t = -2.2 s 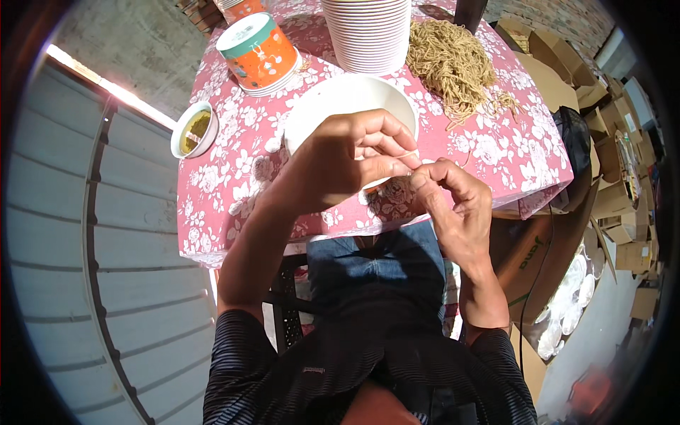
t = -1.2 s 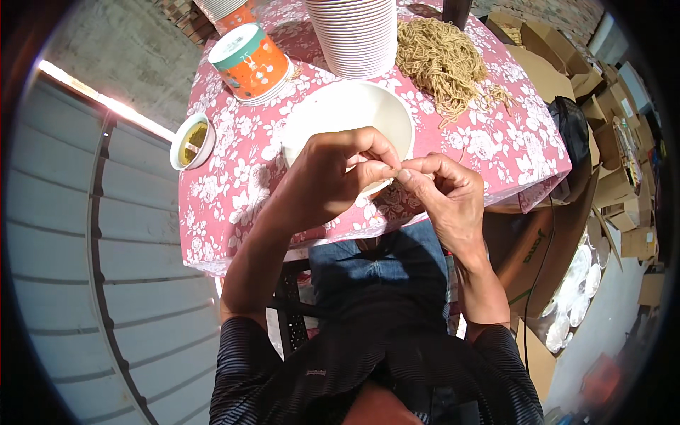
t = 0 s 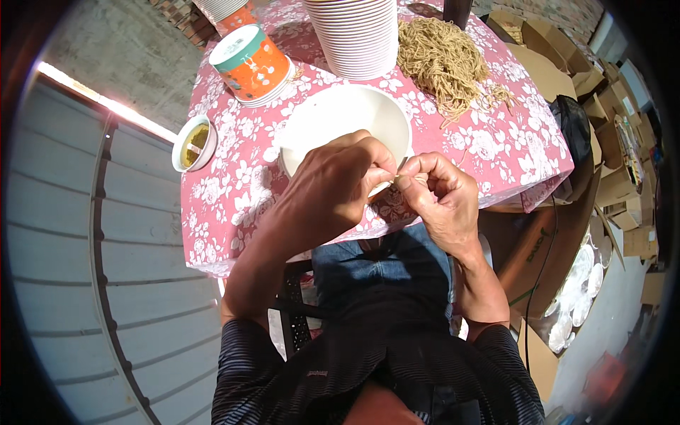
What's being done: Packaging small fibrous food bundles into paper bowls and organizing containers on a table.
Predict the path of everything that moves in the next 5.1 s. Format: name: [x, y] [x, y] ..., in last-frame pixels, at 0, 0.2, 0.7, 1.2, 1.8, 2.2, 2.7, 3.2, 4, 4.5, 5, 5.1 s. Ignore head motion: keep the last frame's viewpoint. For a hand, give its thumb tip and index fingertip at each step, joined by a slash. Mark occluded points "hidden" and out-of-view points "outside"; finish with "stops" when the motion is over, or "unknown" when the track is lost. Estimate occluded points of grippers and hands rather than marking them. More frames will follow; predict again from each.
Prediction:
orange paper bucket with white interior: [346, 140] [345, 142] [351, 141] [354, 138] [353, 135] [362, 138] [359, 141] [354, 146] [344, 149] stops
length of tan twine: [396, 178] [394, 182] [407, 174] [412, 170] [411, 175] [418, 180] [427, 187] [421, 172] [428, 186] [431, 186] [418, 184] [433, 175]
left hand: [384, 173]/[383, 165] [382, 177]/[377, 174] [396, 170]/[397, 166] [405, 163]/[402, 156] [388, 180]/[404, 164] [405, 183]/[408, 174] [385, 195]/[391, 192] [377, 205]/[381, 188] [495, 341]/[496, 342] [495, 329]/[496, 329] [460, 312]/[453, 297] [437, 245]/[430, 218]
right hand: [401, 179]/[400, 175] [401, 183]/[404, 176] [408, 182]/[411, 170] [416, 175]/[414, 176] [431, 172]/[425, 177] [425, 184]/[423, 185] [478, 175]/[466, 185] [465, 143]/[455, 160] [449, 134]/[446, 152] [450, 135]/[450, 151] [443, 165]/[446, 169] [437, 166]/[440, 171]

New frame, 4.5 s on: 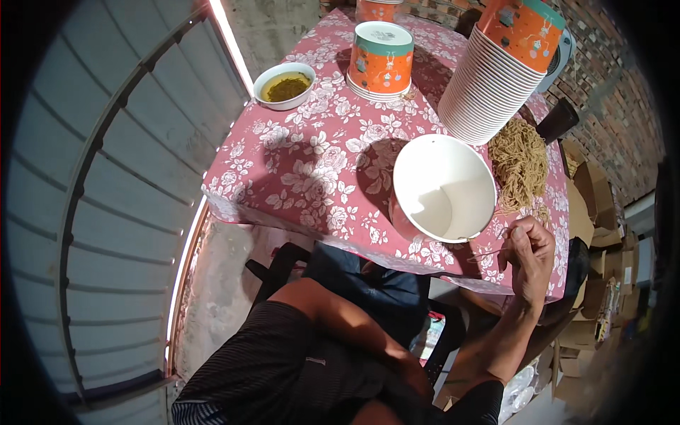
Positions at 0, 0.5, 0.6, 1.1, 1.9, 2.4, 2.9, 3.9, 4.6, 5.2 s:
orange paper bucket with white interior: [443, 189] [443, 189] [443, 189] [445, 194] [437, 171] [426, 169] [426, 169] [426, 169] [426, 169] [431, 159]
length of tan twine: [483, 253] [476, 246] [491, 246] [491, 245] [477, 201] [461, 199] [455, 203] [448, 212] [463, 257] [446, 242]
left hand: [436, 394]/[436, 394] [448, 360]/[451, 345] [469, 298]/[486, 276] [388, 206]/[398, 211] [431, 188]/[446, 164] [460, 256]/[463, 257] [463, 266]/[463, 258] [455, 260]/[464, 268] [456, 202]/[461, 178] [416, 191]/[415, 187]
right hand: [519, 226]/[509, 236] [501, 243]/[500, 248] [498, 242]/[496, 246] [566, 272]/[556, 259] [523, 261]/[515, 209] [509, 253]/[496, 208] [498, 257]/[479, 215] [457, 267]/[468, 268] [546, 329]/[534, 323] [471, 235]/[463, 237]

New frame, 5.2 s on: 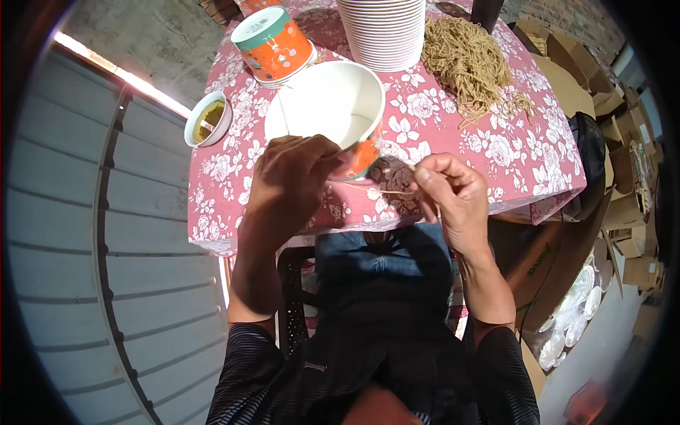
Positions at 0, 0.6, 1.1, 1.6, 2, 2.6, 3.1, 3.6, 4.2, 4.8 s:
length of tan twine: [395, 191] [362, 191] [366, 190] [365, 190] [368, 187] [365, 187] [368, 188] [372, 185] [377, 156] [372, 190]
left hand: [335, 156]/[333, 152] [325, 170]/[326, 162] [328, 171]/[331, 165] [343, 175]/[338, 166] [352, 177]/[347, 150] [347, 162]/[356, 138] [356, 150]/[367, 144] [367, 149]/[362, 152] [353, 132]/[351, 141] [380, 143]/[384, 144]
right hand: [421, 170]/[414, 176] [380, 159]/[378, 166] [383, 159]/[380, 167] [379, 159]/[378, 165] [386, 155]/[383, 161] [381, 157]/[379, 158] [381, 158]/[380, 160] [379, 161]/[386, 159] [381, 171]/[388, 146] [382, 161]/[382, 145]

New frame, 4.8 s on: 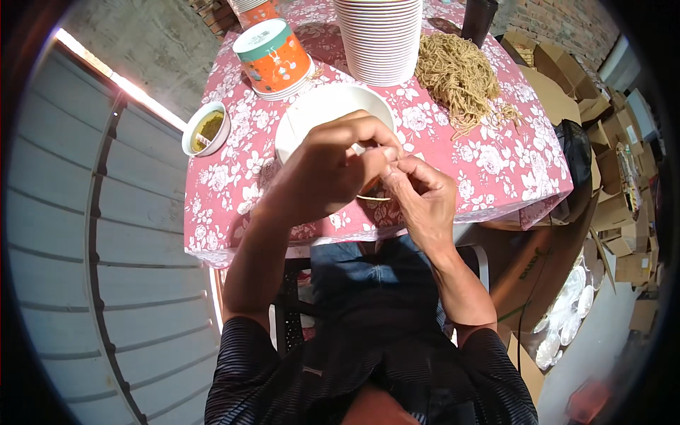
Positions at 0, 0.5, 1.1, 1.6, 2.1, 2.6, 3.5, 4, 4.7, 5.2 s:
orange paper bucket with white interior: [336, 137] [346, 136] [329, 150] [322, 147] [316, 167] [313, 174] [346, 179] [352, 177] [343, 156] [340, 161]
length of tan twine: [375, 198] [389, 197] [399, 180] [371, 185] [382, 168] [374, 160] [380, 169] [371, 174] [365, 155] [363, 154]
left hand: [384, 153]/[387, 153] [396, 174]/[402, 143] [397, 158]/[399, 141] [386, 135]/[381, 131] [376, 130]/[376, 130] [385, 151]/[376, 152] [356, 108]/[355, 112] [364, 109]/[364, 107] [368, 102]/[363, 99] [378, 98]/[376, 90]
right hand: [384, 170]/[383, 155] [405, 163]/[397, 156] [417, 160]/[410, 152] [399, 182]/[385, 176] [418, 146]/[409, 153] [404, 138]/[397, 147] [388, 115]/[382, 108] [365, 124]/[365, 129] [386, 113]/[386, 109] [381, 115]/[382, 111]

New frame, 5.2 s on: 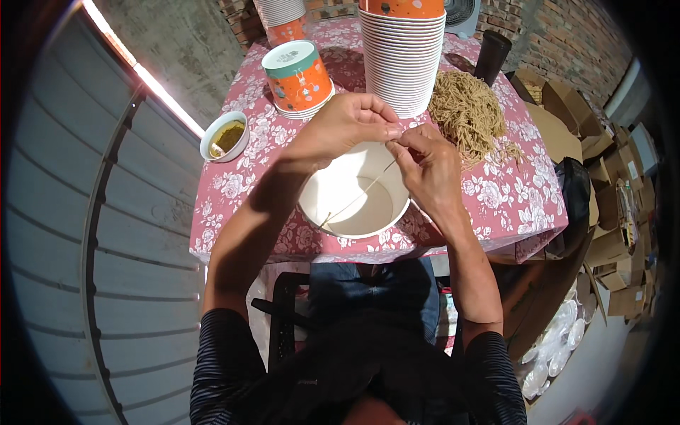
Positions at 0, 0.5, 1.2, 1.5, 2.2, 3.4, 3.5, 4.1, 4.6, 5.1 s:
orange paper bucket with white interior: [354, 185] [356, 187] [354, 191] [355, 192] [357, 193] [357, 192] [356, 193] [354, 200] stops
length of tan twine: [375, 181] [375, 185] [373, 190] [370, 189] [373, 183] [377, 184] [376, 184] [382, 194] [375, 200] [378, 199]
left hand: [395, 131]/[394, 122] [399, 142]/[401, 123] [397, 145]/[399, 139] [397, 138]/[397, 128] [396, 140]/[392, 133] [395, 141]/[390, 136] [392, 140]/[387, 138] [398, 143]/[394, 150] [399, 147]/[394, 154] [399, 152]/[396, 154]
right hand: [395, 146]/[396, 142] [400, 148]/[400, 150] [403, 151]/[400, 150] [403, 152]/[400, 148] [402, 147]/[403, 149] [403, 151]/[400, 153] [402, 151]/[401, 152] [405, 158]/[405, 153] [404, 157]/[415, 152] [406, 161]/[408, 161]

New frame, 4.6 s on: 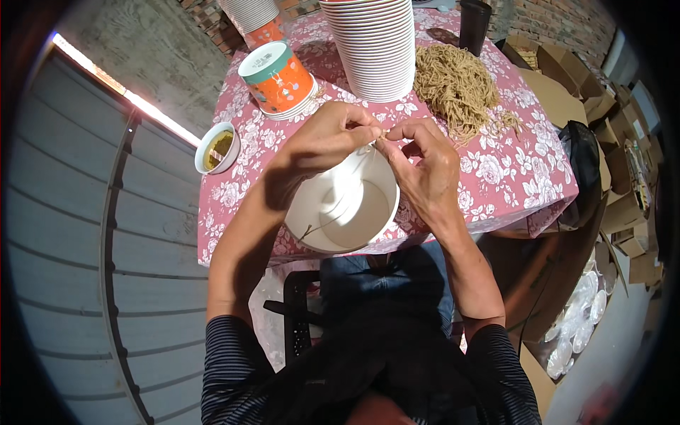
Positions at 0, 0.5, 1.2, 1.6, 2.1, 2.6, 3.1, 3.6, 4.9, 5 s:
length of tan twine: [361, 191] [365, 190] [362, 187] [358, 185] [357, 185] [361, 186] [357, 183] [369, 182] [377, 192] [378, 193]
left hand: [377, 134]/[375, 141] [379, 138]/[378, 141] [371, 130]/[377, 126] [362, 118]/[370, 110] [370, 120]/[377, 116] [371, 119]/[377, 114] [369, 124]/[377, 118] [388, 144]/[386, 136] [387, 143]/[380, 142] [385, 146]/[379, 145]
right hand: [385, 143]/[396, 136] [388, 146]/[390, 146] [398, 147]/[391, 148] [396, 149]/[391, 151] [382, 145]/[385, 153] [388, 142]/[387, 154] [394, 139]/[387, 145] [408, 141]/[400, 146] [407, 137]/[402, 145] [410, 139]/[406, 146]

